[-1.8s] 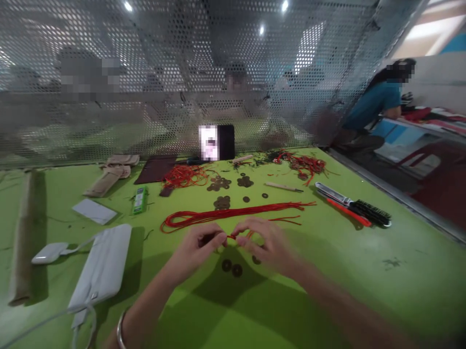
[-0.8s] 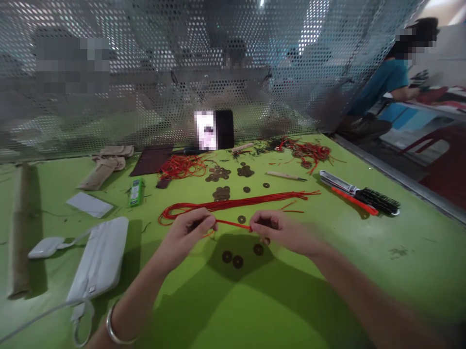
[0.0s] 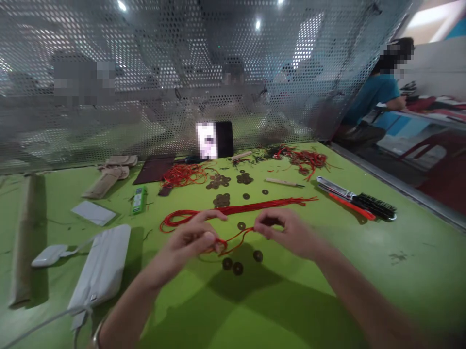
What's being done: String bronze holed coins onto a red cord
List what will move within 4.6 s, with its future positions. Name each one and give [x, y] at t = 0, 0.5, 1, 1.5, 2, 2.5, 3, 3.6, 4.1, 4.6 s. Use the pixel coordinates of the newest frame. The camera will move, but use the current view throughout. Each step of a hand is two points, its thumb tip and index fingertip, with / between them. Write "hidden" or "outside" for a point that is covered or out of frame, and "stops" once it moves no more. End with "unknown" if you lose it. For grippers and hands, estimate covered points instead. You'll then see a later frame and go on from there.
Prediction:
red cord: [230, 240] [233, 245] [238, 250] [234, 243] [236, 244] [239, 243] [245, 250] [248, 257] stops
bronze holed coin: [258, 256] [258, 256] [258, 256] [258, 256] [257, 247] [261, 228] [259, 238] [256, 243] [246, 247] [246, 247]
left hand: [214, 237]/[216, 251] [231, 250]/[227, 266] [237, 243]/[233, 258] [227, 234]/[227, 249] [231, 239]/[229, 253] [232, 239]/[228, 254] [234, 246]/[237, 263] [240, 249]/[242, 269] [240, 246]/[240, 264] [241, 246]/[243, 261]
right hand: [253, 227]/[255, 232] [250, 230]/[253, 235] [249, 236]/[251, 240] [260, 257]/[260, 254] [258, 250]/[259, 250] [260, 230]/[262, 226] [261, 238]/[258, 233] [257, 246]/[253, 241] [252, 253]/[247, 239] [249, 254]/[244, 242]

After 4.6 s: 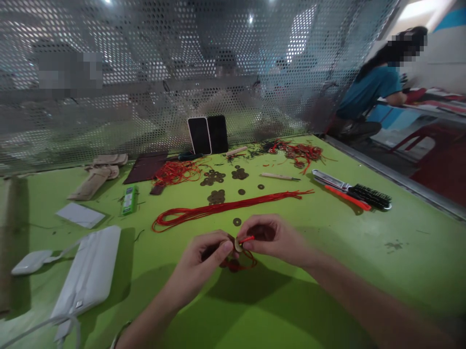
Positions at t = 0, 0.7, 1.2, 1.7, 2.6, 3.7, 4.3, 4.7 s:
red cord: [243, 253] [277, 219] [328, 164] [282, 244] [251, 237] [247, 240] [240, 245] [230, 251]
bronze holed coin: [238, 243] [286, 210] [227, 234] [205, 243] hidden [217, 235] [216, 237] [211, 231]
left hand: [234, 243]/[238, 258] [219, 223]/[222, 235] [222, 231]/[228, 238] [213, 231]/[221, 236] [219, 238]/[224, 249] [218, 235]/[218, 232] [218, 232]/[216, 233] [212, 228]/[212, 227]
right hand: [242, 251]/[238, 239] [325, 178]/[334, 173] unknown

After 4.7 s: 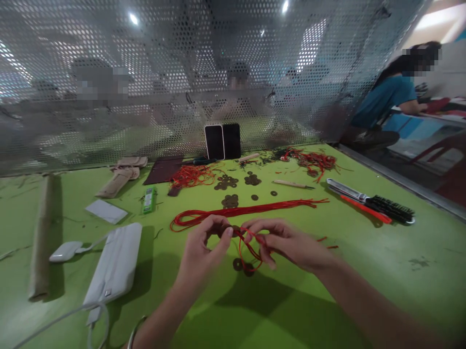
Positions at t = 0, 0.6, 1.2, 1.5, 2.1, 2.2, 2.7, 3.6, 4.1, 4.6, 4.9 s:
red cord: [250, 252] [263, 222] [253, 238] [246, 236] [260, 223] [259, 222] [241, 237] [254, 251] [252, 280] [248, 265] [250, 267]
bronze holed coin: [235, 231] [222, 224] [221, 220] [215, 217] [219, 217] [222, 218] [217, 219] [230, 228] [236, 249] [235, 239] [240, 241]
left hand: [233, 229]/[232, 229] [224, 222]/[223, 222] [225, 219]/[223, 218] [217, 214]/[218, 214] [220, 215]/[219, 217] [226, 219]/[223, 220] [220, 217]/[218, 217] [231, 227]/[229, 225] [239, 248]/[240, 248] [241, 234]/[237, 235] [244, 239]/[242, 240]
right hand: [255, 238]/[249, 242] [300, 222]/[295, 220] [285, 239]/[278, 235] [265, 251]/[260, 248] [323, 229]/[321, 223] [324, 223]/[325, 219] [266, 248]/[281, 244] [289, 243]/[303, 241] [250, 234]/[257, 234] [253, 231]/[250, 226] [256, 230]/[254, 232]

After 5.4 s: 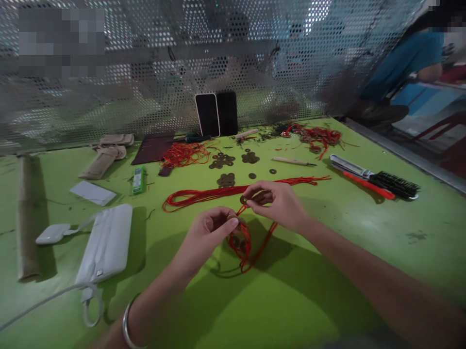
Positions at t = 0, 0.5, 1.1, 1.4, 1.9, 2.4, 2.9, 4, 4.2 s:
bronze holed coin: [244, 200] [241, 205] [243, 207] [241, 207] [242, 207] [243, 208] [244, 210] [245, 206] [244, 209]
left hand: [241, 219]/[238, 221] [239, 219]/[239, 221] [236, 219]/[234, 217] [236, 218]/[235, 218] [236, 218]/[235, 217] [240, 219]/[240, 221] [244, 231]/[244, 229] [245, 231]/[244, 228] [241, 224]/[239, 224]
right hand: [248, 205]/[243, 199] [249, 212]/[242, 206] [250, 211]/[242, 208] [246, 214]/[237, 207] [246, 213]/[237, 208] [247, 215]/[240, 214] [248, 215]/[246, 212] [246, 215]/[242, 202] [244, 216]/[239, 205]

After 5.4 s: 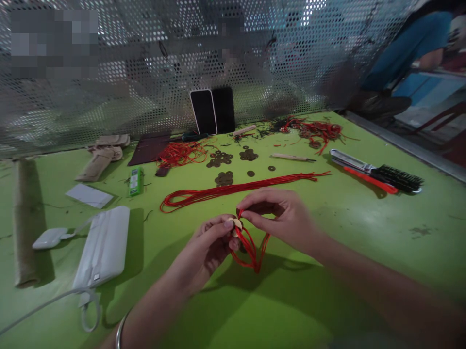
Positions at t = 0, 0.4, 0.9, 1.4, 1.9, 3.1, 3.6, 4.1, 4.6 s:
red cord: [250, 250] [251, 252] [251, 251] [249, 250] [250, 250] [242, 227] [235, 219] [225, 235] [222, 228]
bronze holed coin: [236, 224] [239, 227] [235, 227] [236, 225] hidden [222, 208] [213, 202] [208, 204] [212, 200]
bronze holed coin: [240, 211] [243, 213] [243, 213] [246, 211] [247, 213] [269, 188] [236, 196] [220, 210] [210, 213]
left hand: [235, 224]/[235, 222] [241, 226]/[240, 228] [242, 226]/[241, 227] [240, 227]/[239, 228] [243, 234]/[244, 233] [221, 207]/[222, 201] [215, 202]/[213, 202] [211, 201]/[210, 204] [207, 201]/[212, 202]
right hand: [243, 216]/[238, 210] [245, 216]/[244, 213] [244, 215]/[242, 211] [247, 220]/[255, 214] [247, 221]/[253, 215] [276, 190]/[262, 190] [319, 168]/[315, 151] unknown

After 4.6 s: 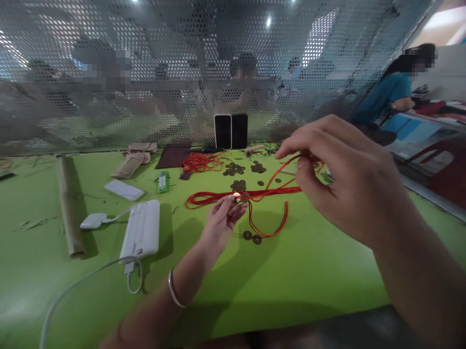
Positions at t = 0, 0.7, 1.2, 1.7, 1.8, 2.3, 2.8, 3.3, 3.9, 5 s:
red cord: [253, 207] [252, 219] [252, 217] [252, 219] [253, 220] [252, 219] [253, 218] [254, 217] [252, 217] [260, 204]
left hand: [233, 196]/[236, 197] [234, 195]/[234, 197] [237, 195]/[235, 198] [242, 196]/[239, 198] [243, 197]/[240, 199] [240, 196]/[239, 198] [245, 198]/[242, 200] [250, 202]/[242, 202] [243, 197]/[235, 200] [241, 196]/[230, 199]
right hand: [307, 164]/[276, 161] [252, 201]/[244, 193] [254, 205]/[245, 196] [255, 201]/[251, 200] [254, 201]/[252, 198] [254, 205]/[249, 196] [253, 204]/[251, 197] [254, 205]/[251, 198] [258, 204]/[251, 202] [264, 194]/[262, 196]

